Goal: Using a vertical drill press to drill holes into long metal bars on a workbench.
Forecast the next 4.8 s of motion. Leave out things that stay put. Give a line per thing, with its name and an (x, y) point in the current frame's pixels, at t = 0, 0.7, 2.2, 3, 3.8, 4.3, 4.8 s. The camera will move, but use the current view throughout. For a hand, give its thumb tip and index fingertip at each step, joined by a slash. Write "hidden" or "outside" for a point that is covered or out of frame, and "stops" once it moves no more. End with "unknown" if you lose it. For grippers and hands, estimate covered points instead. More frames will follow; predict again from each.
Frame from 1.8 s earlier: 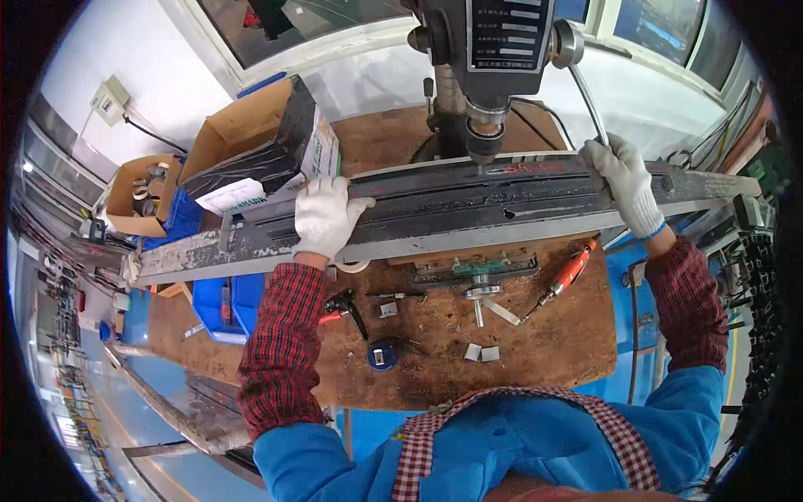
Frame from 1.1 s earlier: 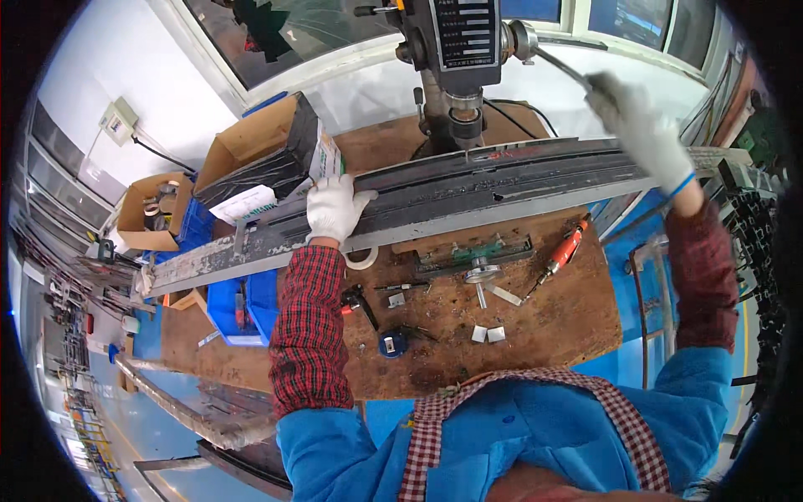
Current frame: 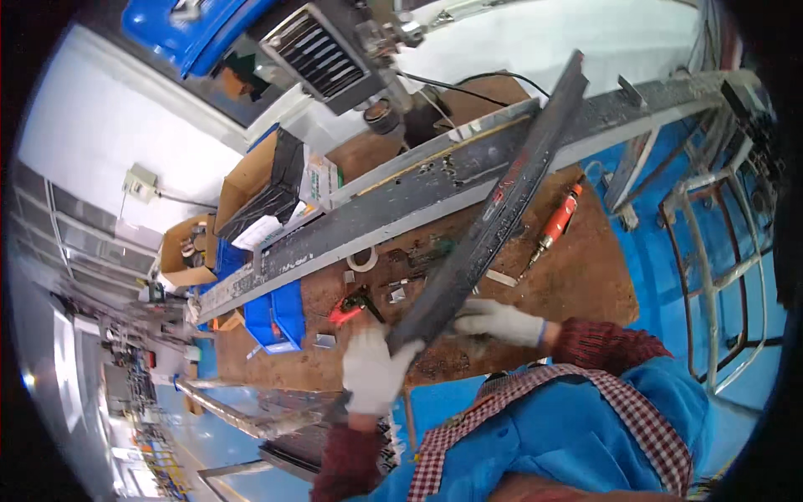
long dark metal bar: (483, 245) (550, 264) hidden hidden hidden hidden hidden
left hand: (414, 345)/(383, 335) (411, 442)/(407, 415) unknown
right hand: (460, 326)/(453, 329) (494, 391)/(493, 392) unknown

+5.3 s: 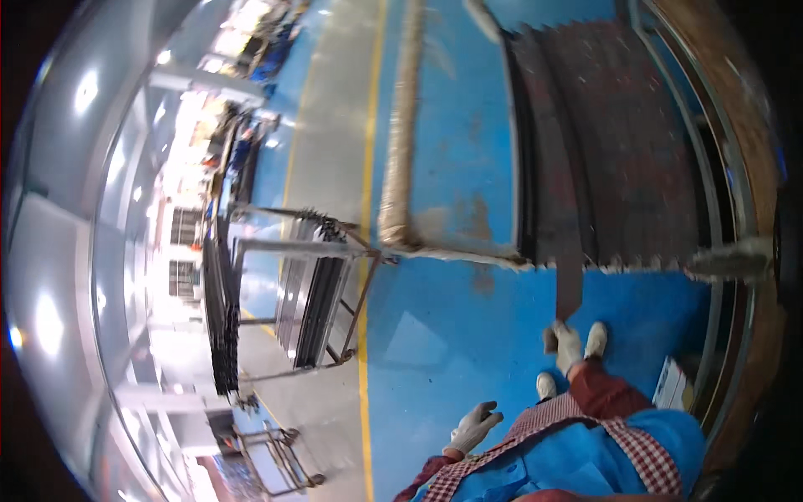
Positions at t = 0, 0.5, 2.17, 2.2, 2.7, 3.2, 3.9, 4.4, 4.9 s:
long dark metal bar: (561, 188) (553, 233) outside hidden hidden hidden hidden hidden hidden
left hand: (501, 414)/(493, 405) (561, 324)/(575, 336) (677, 490)/(686, 482) (687, 490)/(696, 481) unknown
right hand: (552, 310)/(546, 326) (582, 361)/(566, 377) outside outside unknown

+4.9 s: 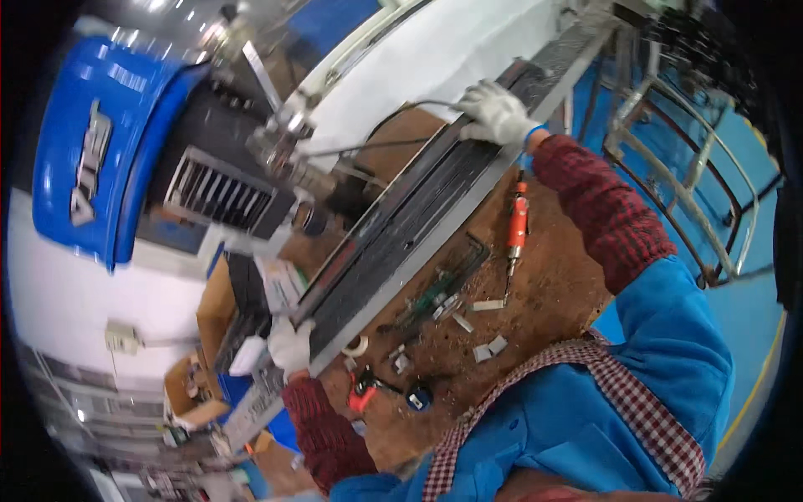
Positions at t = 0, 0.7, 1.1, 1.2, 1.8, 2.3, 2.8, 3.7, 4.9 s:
long dark metal bar: (395, 213) (380, 234) (371, 247) (373, 234) (369, 240) (371, 238) (365, 246) (365, 248) (369, 241)
drill press feed lever: (261, 73) (261, 73) (261, 73) (261, 73) (301, 77) (333, 110) (375, 105) (383, 107) (383, 108)
left hand: (308, 326)/(291, 329) (311, 319)/(294, 318) (316, 310)/(300, 307) (314, 314)/(298, 312) (312, 307)/(298, 310) (314, 304)/(300, 309) (316, 305)/(301, 309) (340, 278)/(325, 268) (331, 260)/(327, 260)
right hand: (463, 134)/(455, 105) (491, 118)/(469, 87) (356, 3)/(348, 7) outside outside (430, 33)/(443, 117) (388, 151)/(405, 167) (387, 150)/(390, 151) (401, 156)/(403, 157)

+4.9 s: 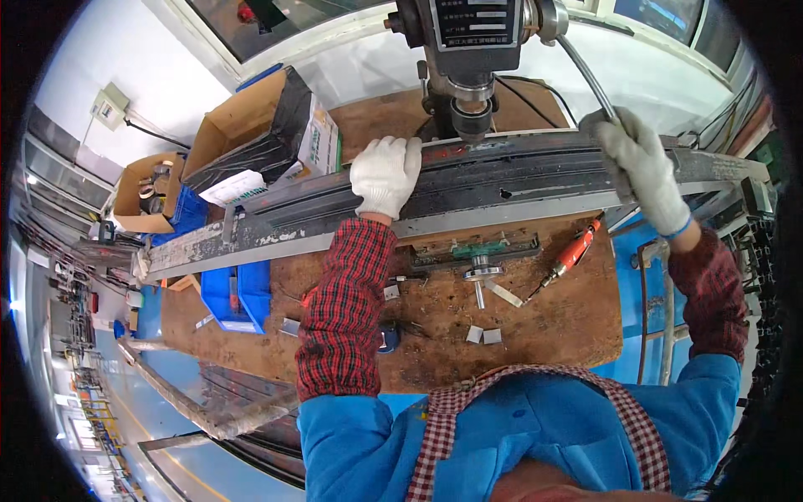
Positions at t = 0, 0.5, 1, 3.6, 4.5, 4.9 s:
long dark metal bar: (462, 161) (463, 164) (467, 162) (460, 160) (450, 162) (444, 160)
drill press feed lever: (586, 75) (558, 72) (571, 77) hidden (627, 29) (608, 21)
left hand: (412, 149)/(404, 146) (413, 157)/(411, 152) (416, 151)/(410, 148) (371, 158)/(365, 157) (385, 177)/(364, 163) (382, 176)/(359, 164)
right hand: (603, 129)/(591, 128) (550, 107)/(551, 100) (572, 129)/(573, 124) unknown

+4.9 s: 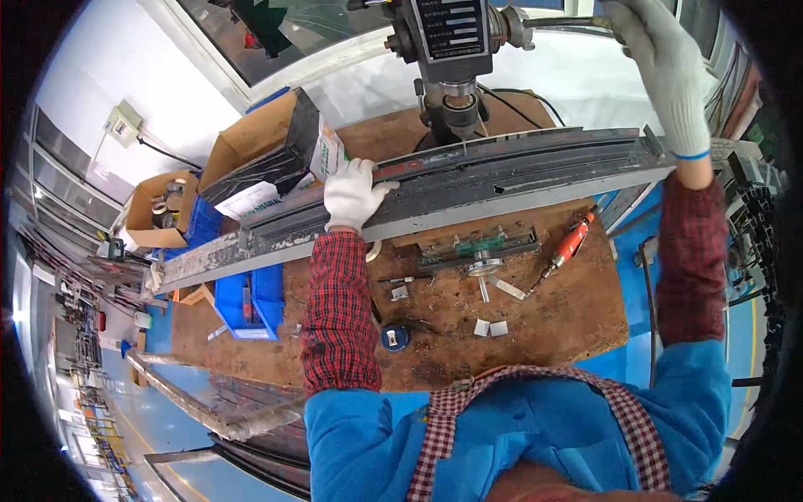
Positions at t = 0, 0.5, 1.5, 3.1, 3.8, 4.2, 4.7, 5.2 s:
long dark metal bar: (445, 163) (448, 159) (441, 166) (455, 219) (538, 280) (659, 286) hidden hidden
drill press feed lever: (565, 21) (575, 18) (558, 78) hidden outside stops
left hand: (390, 179)/(369, 170) (402, 172)/(379, 165) (399, 183)/(377, 171) (347, 287)/(324, 276) (303, 348)/(295, 299) (417, 428)/(413, 397) (633, 468)/(672, 420) unknown
right hand: outside/(607, 2) (621, 52)/(635, 55) (558, 118)/(554, 109) (565, 247)/(560, 227) (487, 364)/(485, 367) (612, 403)/(603, 403) unknown

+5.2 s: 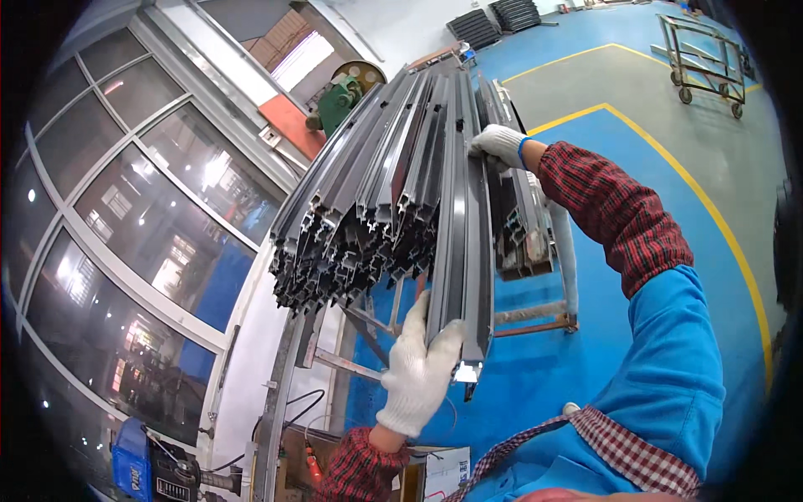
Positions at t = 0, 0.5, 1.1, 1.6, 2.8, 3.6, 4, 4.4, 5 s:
long dark metal bar: (464, 182) (475, 151) hidden hidden hidden hidden hidden hidden hidden
left hand: (455, 326)/(426, 296) (493, 306)/(473, 267) outside outside outside unknown
right hand: (474, 150)/(481, 159) (480, 134)/(485, 134) (454, 403)/(441, 403) outside outside outside (389, 455)/(375, 460) (403, 421)/(384, 422) (328, 407)/(309, 410)

